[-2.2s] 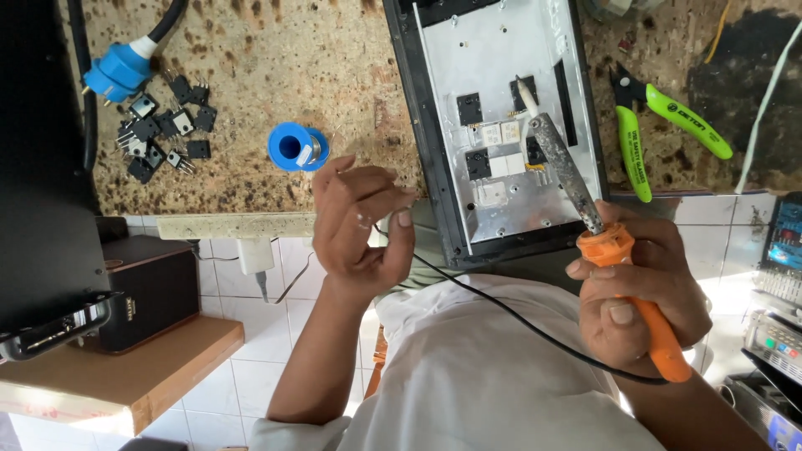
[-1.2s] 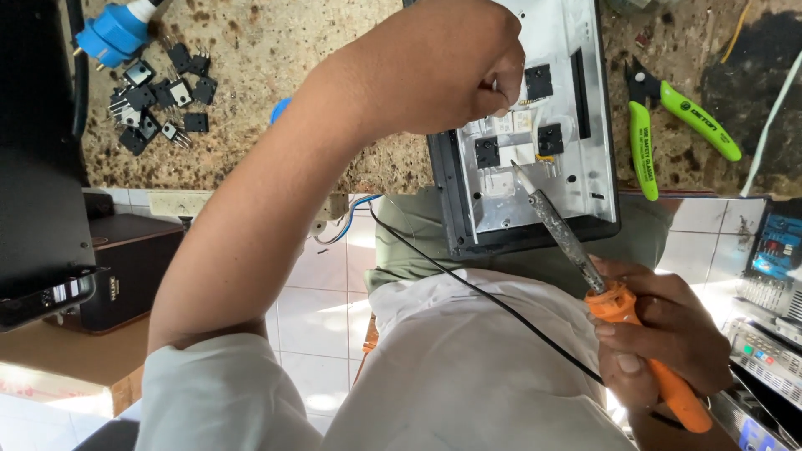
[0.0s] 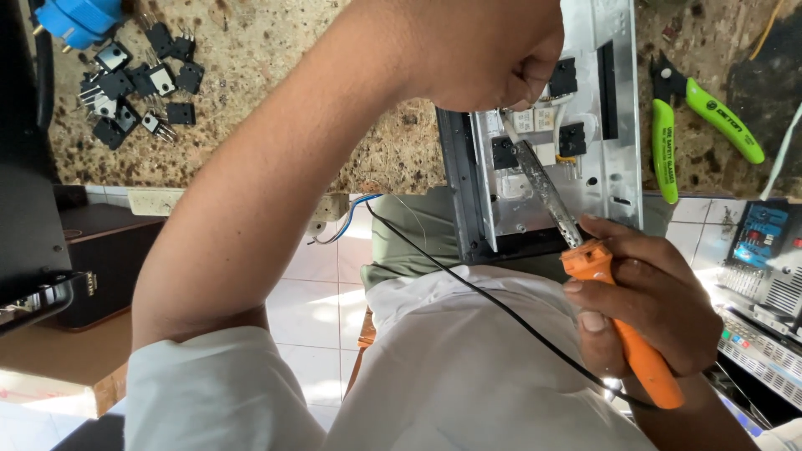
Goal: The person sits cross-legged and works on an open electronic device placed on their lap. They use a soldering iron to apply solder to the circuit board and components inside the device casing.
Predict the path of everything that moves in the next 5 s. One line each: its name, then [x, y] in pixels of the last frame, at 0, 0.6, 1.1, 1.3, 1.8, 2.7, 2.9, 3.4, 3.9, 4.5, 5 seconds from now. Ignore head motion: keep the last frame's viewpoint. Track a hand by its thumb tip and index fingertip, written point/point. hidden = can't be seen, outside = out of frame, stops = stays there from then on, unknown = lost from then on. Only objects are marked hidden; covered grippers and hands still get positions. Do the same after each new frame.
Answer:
orange-handled soldering iron: [585, 257] [583, 252] [583, 251] [582, 251] [581, 252] [695, 330] [725, 323] [738, 290] [744, 282] [717, 275] [717, 277]
small resistor with wire leads: hidden hidden hidden hidden hidden hidden hidden [428, 113] [453, 111] [482, 108] [457, 133]
left hand: [477, 74]/[490, 103] [478, 77]/[494, 100] [475, 74]/[489, 103] [477, 73]/[485, 99] [492, 66]/[481, 72] unknown
right hand: [598, 310]/[571, 287] [597, 303]/[571, 282] [596, 303]/[571, 283] [597, 301]/[571, 283] [600, 301]/[572, 285] [718, 391]/[685, 364] [741, 377]/[714, 361] [760, 357]/[718, 317] [777, 340]/[738, 320] [750, 329]/[718, 312] [750, 332]/[718, 316]

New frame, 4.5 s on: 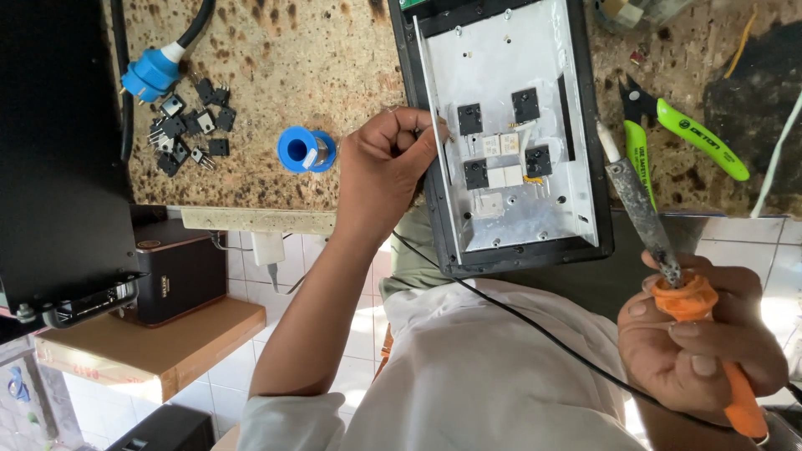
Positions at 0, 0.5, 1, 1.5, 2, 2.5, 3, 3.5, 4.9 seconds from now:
orange-handled soldering iron: [682, 292] [678, 293] [681, 293] [608, 306] [550, 275] [547, 267] [546, 265] [547, 265] [565, 271]
small resistor with wire leads: [450, 135] [429, 158] [414, 143] [445, 141] stops
left hand: [436, 128]/[440, 140] [411, 165]/[404, 166] [400, 151]/[398, 157] [427, 150]/[430, 165] [422, 145]/[413, 182] [419, 146]/[424, 168] [414, 148]/[410, 179] [416, 149]/[421, 170] [423, 145]/[428, 158]
right hand: [710, 347]/[685, 329] [705, 349]/[681, 333] [710, 350]/[685, 332] [628, 370]/[602, 338] [562, 328]/[549, 302] [559, 315]/[544, 296] [563, 309]/[545, 292] [564, 307]/[544, 292] [576, 318]/[556, 304]

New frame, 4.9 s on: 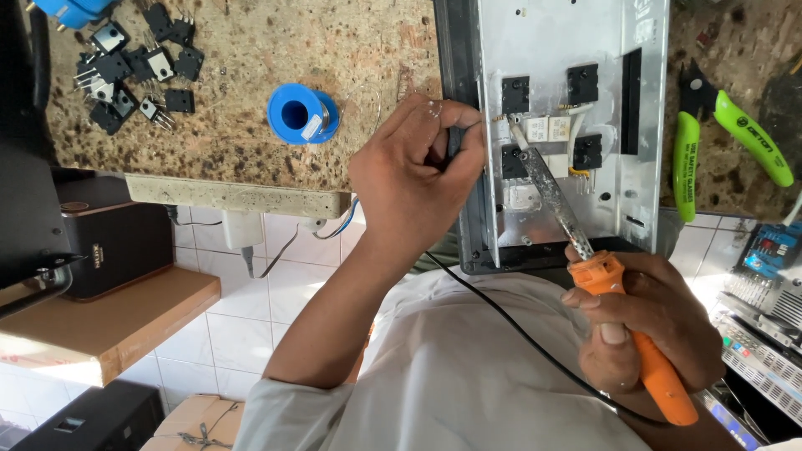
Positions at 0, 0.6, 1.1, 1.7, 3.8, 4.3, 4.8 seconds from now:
orange-handled soldering iron: [595, 269] [594, 269] [593, 269] [617, 272] outside outside outside
left hand: [465, 121]/[475, 139] [457, 123]/[473, 147] [453, 123]/[466, 151] [460, 123]/[474, 141] [479, 113]/[482, 126] [488, 108]/[467, 95] [484, 124]/[485, 124]
right hand: [603, 320]/[584, 305] [616, 313]/[584, 302] [607, 317]/[585, 307] [652, 323]/[616, 308] outside unknown

